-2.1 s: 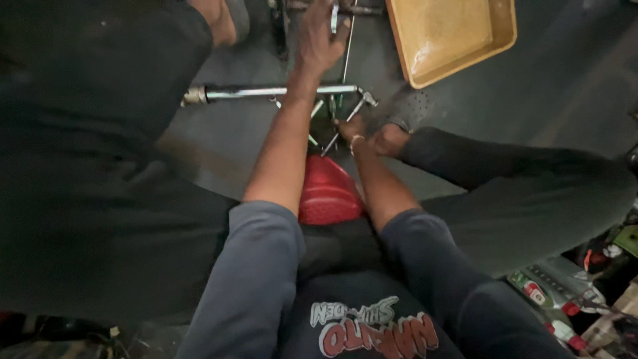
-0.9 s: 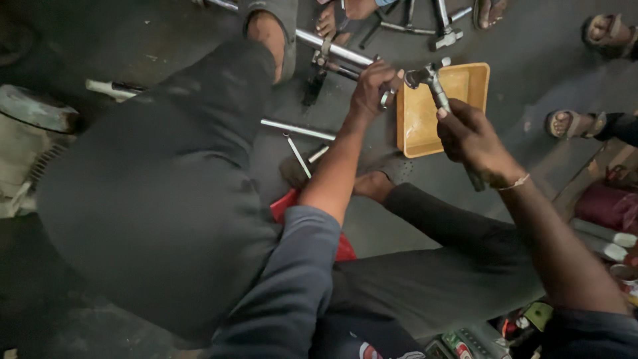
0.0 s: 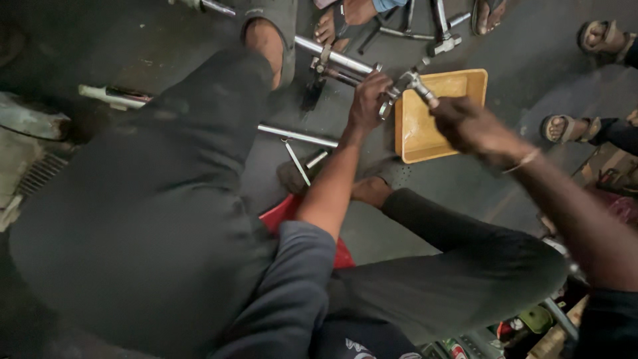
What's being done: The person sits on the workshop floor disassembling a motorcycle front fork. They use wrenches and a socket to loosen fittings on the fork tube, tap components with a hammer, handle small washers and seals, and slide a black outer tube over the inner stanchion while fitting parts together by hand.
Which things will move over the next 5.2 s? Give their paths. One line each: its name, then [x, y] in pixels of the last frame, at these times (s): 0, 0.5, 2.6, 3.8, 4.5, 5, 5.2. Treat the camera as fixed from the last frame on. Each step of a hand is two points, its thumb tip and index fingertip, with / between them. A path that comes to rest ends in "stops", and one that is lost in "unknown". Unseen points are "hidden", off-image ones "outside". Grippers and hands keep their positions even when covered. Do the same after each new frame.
small metal-handled ball-peen hammer: [429, 98] hidden [498, 134] [491, 148] [484, 149] [457, 109] [444, 89]
right hand: [439, 100]/[444, 123] [446, 132]/[459, 157] [503, 136]/[486, 147] [500, 142]/[483, 157] [489, 144]/[473, 153] [460, 114]/[451, 124] [446, 94]/[435, 101]

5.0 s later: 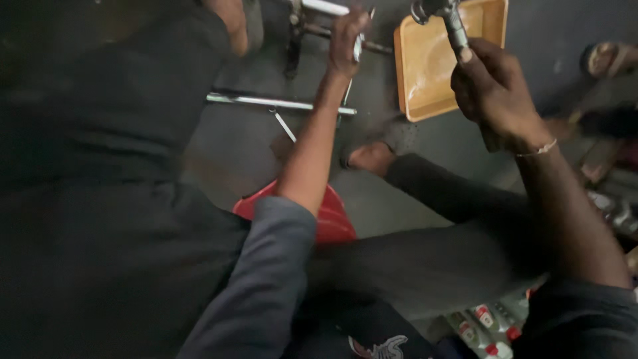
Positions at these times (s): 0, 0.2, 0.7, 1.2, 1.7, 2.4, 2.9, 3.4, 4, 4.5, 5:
small metal-handled ball-peen hammer: [460, 45] [439, 21] [429, 42] [423, 52] outside [490, 102] [396, 112] [383, 107] [368, 100] [355, 97] [355, 97]
large silver open-end wrench: [360, 38] [360, 40] [358, 42] [359, 43] [360, 44] [361, 69] [363, 72] [350, 101] [353, 127] [354, 108] [351, 104]
left hand: [379, 17]/outside [377, 23]/[373, 7] [361, 30]/[356, 43] [368, 33]/[364, 40] [369, 35]/[361, 39] [373, 78]/[365, 79] [383, 85]/[371, 88] [381, 100]/[370, 105] [371, 108]/[357, 105] [339, 29]/outside [310, 11]/outside
right hand: [462, 52]/[454, 67] [441, 27]/[429, 39] [433, 42]/[421, 55] [430, 55]/[417, 62] [497, 40]/[480, 23] [492, 123]/[485, 137] [394, 122]/[391, 128] [353, 103]/[357, 99] [347, 94]/[341, 103] [346, 110]/[348, 102] [343, 108]/[344, 102]

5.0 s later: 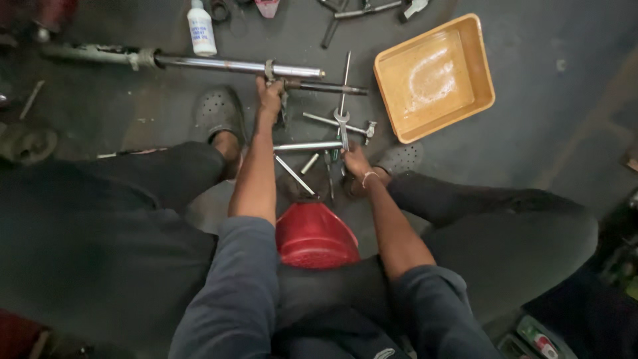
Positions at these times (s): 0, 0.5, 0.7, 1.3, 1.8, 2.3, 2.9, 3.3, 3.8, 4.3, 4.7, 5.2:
large silver open-end wrench: [344, 138] [355, 132] [361, 130] [545, 132] [559, 67] outside [513, 226] [489, 224] [559, 180] [430, 272] [361, 332] [473, 200]
motorcycle fork leg with triple clamp and steering stem: [269, 70] [283, 12] [295, 21] [401, 51] outside outside [367, 25] [379, 30] [390, 58] [342, 25] [313, 26] [321, 23]
left hand: [284, 71]/[276, 63] [232, 15]/[239, 14] [219, 51]/[233, 44] [370, 86]/[392, 41] [354, 106]/[359, 98] outside outside outside outside/[426, 20] outside outside outside
right hand: [336, 142]/[338, 136] [352, 134]/[350, 131] [356, 132]/[354, 127] [519, 110]/[496, 104] [479, 46]/outside outside [510, 210]/[503, 195] [506, 236]/[518, 192] outside/[606, 83] [452, 253]/[413, 225] [396, 275]/[349, 231] [507, 151]/[477, 164]

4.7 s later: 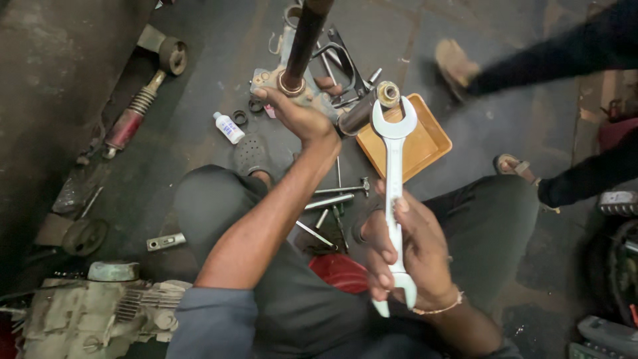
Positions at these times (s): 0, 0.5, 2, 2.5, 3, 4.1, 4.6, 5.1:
large silver open-end wrench: [394, 204] [424, 135] [319, 245] stops
motorcycle fork leg with triple clamp and steering stem: [321, 100] [324, 98] hidden hidden [323, 96] [319, 81] [328, 98] [322, 93]
silver offset ring spanner: [314, 233] [314, 233] [314, 233] [312, 227] [354, 132] [368, 142] [382, 152] [379, 148]
left hand: [257, 92]/[297, 72] [266, 64]/[316, 66] unknown
right hand: [406, 196]/[372, 182] [443, 129]/[434, 147] [316, 238]/[316, 235] [313, 234]/[317, 231] [346, 148]/[337, 149] [360, 149]/[351, 135] [372, 152]/[356, 144] [370, 155]/[357, 134]

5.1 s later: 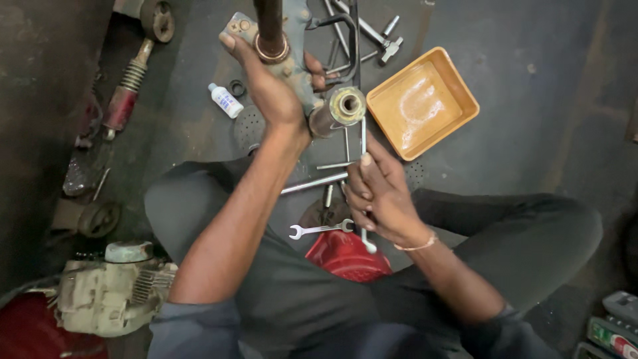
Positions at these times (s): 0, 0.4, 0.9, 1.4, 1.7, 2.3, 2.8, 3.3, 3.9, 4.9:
motorcycle fork leg with triple clamp and steering stem: [304, 80] [299, 72] [302, 68] [293, 67] [292, 74] [301, 87] [301, 82] [315, 97] [300, 84] [292, 88]
silver offset ring spanner: [364, 165] [386, 134] [347, 122] [343, 119] [324, 113] [357, 126] [360, 140] [352, 138] [345, 136] [331, 133]
left hand: [223, 42]/[298, 53] [224, 30]/[296, 50] outside/[319, 35] [241, 6]/[311, 31] [242, 11]/[304, 37] [258, 9]/[316, 48] [273, 15]/[316, 36] [285, 27]/[329, 51] [257, 24]/[310, 49] [241, 26]/[295, 42]
right hand: [362, 157]/[350, 126] [386, 143]/[373, 141] [349, 132]/[347, 118] [343, 126]/[342, 120] [323, 117]/[318, 124] [365, 132]/[364, 126] [371, 149]/[360, 125] [354, 145]/[352, 162] [345, 141]/[339, 160] [318, 146]/[314, 129]

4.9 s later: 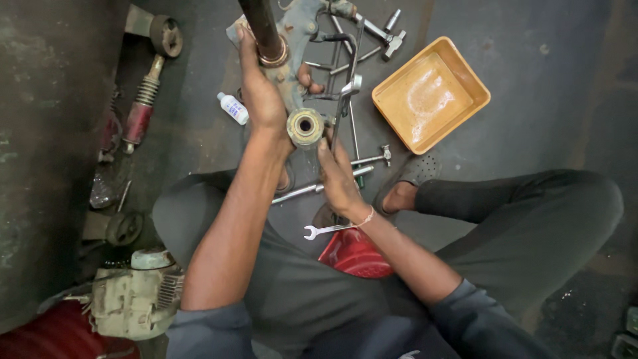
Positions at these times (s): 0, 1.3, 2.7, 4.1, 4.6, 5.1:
motorcycle fork leg with triple clamp and steering stem: [291, 88] [297, 92] [284, 82] [269, 32] [294, 52] [290, 49]
silver offset ring spanner: [335, 130] [345, 127] [359, 173] [307, 71] [318, 103] [323, 66]
left hand: [239, 33]/[291, 43] [241, 41]/[290, 50] [211, 40]/[266, 40] outside [245, 3]/[277, 16] outside/[268, 5]
right hand: [322, 143]/[318, 127] [320, 140]/[315, 128] [351, 151]/[333, 140] [309, 129]/[295, 92] [301, 115]/[314, 93] [322, 67]/[324, 78]

